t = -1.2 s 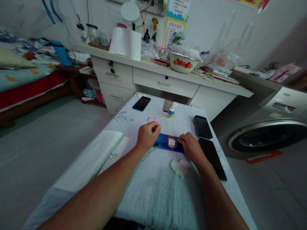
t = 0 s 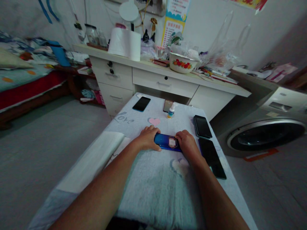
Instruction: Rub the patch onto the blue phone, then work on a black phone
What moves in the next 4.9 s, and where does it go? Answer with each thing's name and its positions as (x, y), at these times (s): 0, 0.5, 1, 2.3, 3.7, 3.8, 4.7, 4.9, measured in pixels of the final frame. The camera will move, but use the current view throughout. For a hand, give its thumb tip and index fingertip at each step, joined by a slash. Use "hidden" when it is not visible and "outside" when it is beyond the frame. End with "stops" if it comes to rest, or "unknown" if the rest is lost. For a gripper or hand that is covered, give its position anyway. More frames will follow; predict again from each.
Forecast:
right hand: (177, 136)/(175, 137) (177, 136)/(175, 138) (176, 138)/(174, 141) (183, 137)/(182, 139) (179, 136)/(177, 139) (181, 136)/(178, 138) (178, 137)/(176, 140) (180, 141)/(178, 143)

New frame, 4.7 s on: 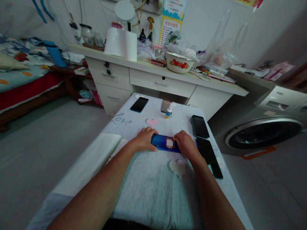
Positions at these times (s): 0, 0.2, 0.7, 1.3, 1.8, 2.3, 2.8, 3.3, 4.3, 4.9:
right hand: (176, 138)/(174, 140) (177, 141)/(175, 144) (180, 150)/(177, 152) (173, 150)/(171, 153) (184, 151)/(181, 154) (184, 146)/(182, 148) (178, 137)/(177, 139) (178, 136)/(176, 139) (180, 137)/(179, 139) (177, 137)/(175, 139)

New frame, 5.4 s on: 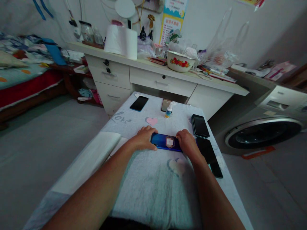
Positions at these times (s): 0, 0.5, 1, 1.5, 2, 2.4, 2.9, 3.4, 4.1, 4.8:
right hand: (178, 135)/(176, 138) (184, 139)/(182, 140) (180, 138)/(178, 140) (174, 136)/(172, 138) (175, 141)/(173, 144) (178, 148)/(175, 150) (180, 139)/(178, 140) (179, 144)/(176, 146) (175, 150)/(172, 152) (179, 140)/(177, 141)

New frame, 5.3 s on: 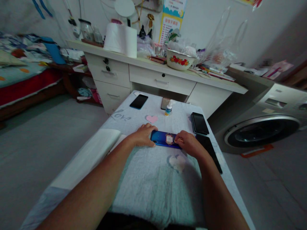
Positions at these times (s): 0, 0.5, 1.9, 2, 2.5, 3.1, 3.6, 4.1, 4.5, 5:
right hand: (178, 141)/(176, 142) (181, 149)/(179, 150) (185, 148)/(182, 150) (185, 146)/(182, 148) (182, 137)/(180, 137) (177, 135)/(175, 136) (179, 145)/(176, 147) (182, 142)/(180, 143) (182, 135)/(180, 136) (184, 143)/(183, 144)

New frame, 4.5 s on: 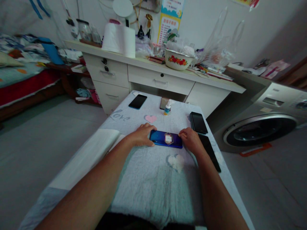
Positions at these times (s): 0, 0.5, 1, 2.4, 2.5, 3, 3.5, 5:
right hand: (181, 135)/(179, 135) (183, 142)/(182, 143) (184, 146)/(182, 147) (182, 147)/(179, 150) (182, 147)/(180, 150) (173, 145)/(170, 148) (181, 146)/(178, 149) (173, 146)/(171, 148)

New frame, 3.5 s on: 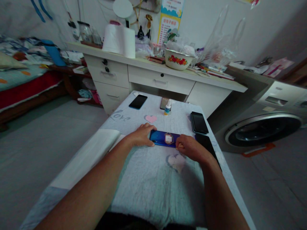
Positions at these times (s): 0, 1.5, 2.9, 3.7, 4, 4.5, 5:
right hand: (181, 146)/(178, 150) (173, 146)/(171, 148) (185, 146)/(184, 148) (182, 135)/(181, 136) (182, 138)/(182, 139) (182, 139)/(182, 141) (182, 134)/(180, 135)

